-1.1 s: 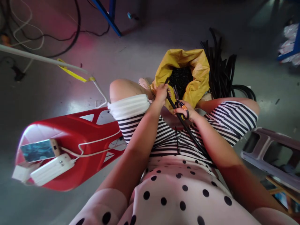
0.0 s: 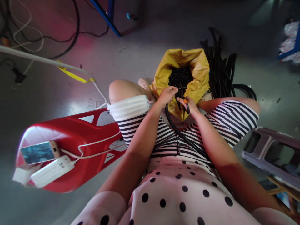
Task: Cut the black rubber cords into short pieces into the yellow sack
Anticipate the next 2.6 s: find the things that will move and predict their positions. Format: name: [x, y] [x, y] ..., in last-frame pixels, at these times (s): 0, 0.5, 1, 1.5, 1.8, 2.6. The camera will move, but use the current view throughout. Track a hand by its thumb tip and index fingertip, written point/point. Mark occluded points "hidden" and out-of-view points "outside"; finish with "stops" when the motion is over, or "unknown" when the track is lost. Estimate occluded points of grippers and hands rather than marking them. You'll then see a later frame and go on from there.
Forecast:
scissors with orange and black handles: [185, 101] [184, 102] [183, 105] [179, 107] [182, 103] [184, 101]
long black rubber cords: [176, 128] [175, 128] [175, 128] [183, 122] [178, 124] [176, 129]
left hand: [177, 89]/[178, 91] [178, 95]/[179, 96] [175, 94]/[173, 96] [161, 81]/[160, 83] [167, 82]/[166, 85] [173, 86]/[173, 87]
right hand: [175, 98]/[183, 102] [174, 99]/[181, 103] [173, 100]/[183, 105] [170, 116]/[174, 111] [170, 103]/[178, 104] [175, 98]/[182, 102]

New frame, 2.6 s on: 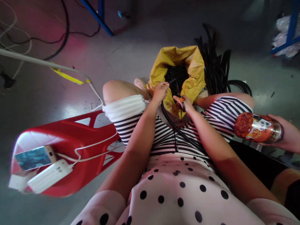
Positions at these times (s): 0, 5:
scissors with orange and black handles: [180, 99] [174, 105]
left hand: [168, 84]/[169, 86] [167, 76]/[169, 86]
right hand: [172, 96]/[179, 100] [164, 110]/[173, 105]

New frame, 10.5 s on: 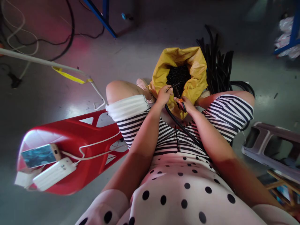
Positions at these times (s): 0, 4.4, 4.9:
long black rubber cords: [178, 125] [177, 123] [173, 132]
left hand: [173, 89]/[173, 89] [160, 87]/[161, 90] [183, 92]/[179, 97]

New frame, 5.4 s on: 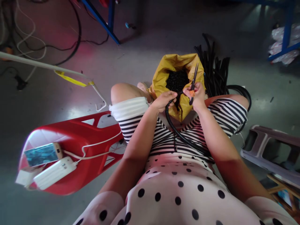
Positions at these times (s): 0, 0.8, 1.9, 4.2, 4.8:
scissors with orange and black handles: [193, 86] [185, 97] [182, 100] [180, 103] [180, 102]
left hand: [181, 93]/[176, 96] [170, 86]/[168, 86] [172, 90]/[172, 88] [168, 92]/[166, 93] [173, 91]/[171, 91]
right hand: [183, 89]/[191, 87] [177, 94]/[186, 100] [172, 97]/[181, 102] [172, 98]/[180, 103] [172, 99]/[180, 104]

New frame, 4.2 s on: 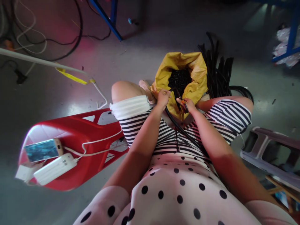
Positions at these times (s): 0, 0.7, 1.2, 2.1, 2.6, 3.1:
left hand: [170, 90]/[169, 92] [176, 90]/[174, 90] [175, 91]/[174, 90] [176, 93]/[174, 92] [174, 97]/[174, 96] [173, 97]/[173, 98]

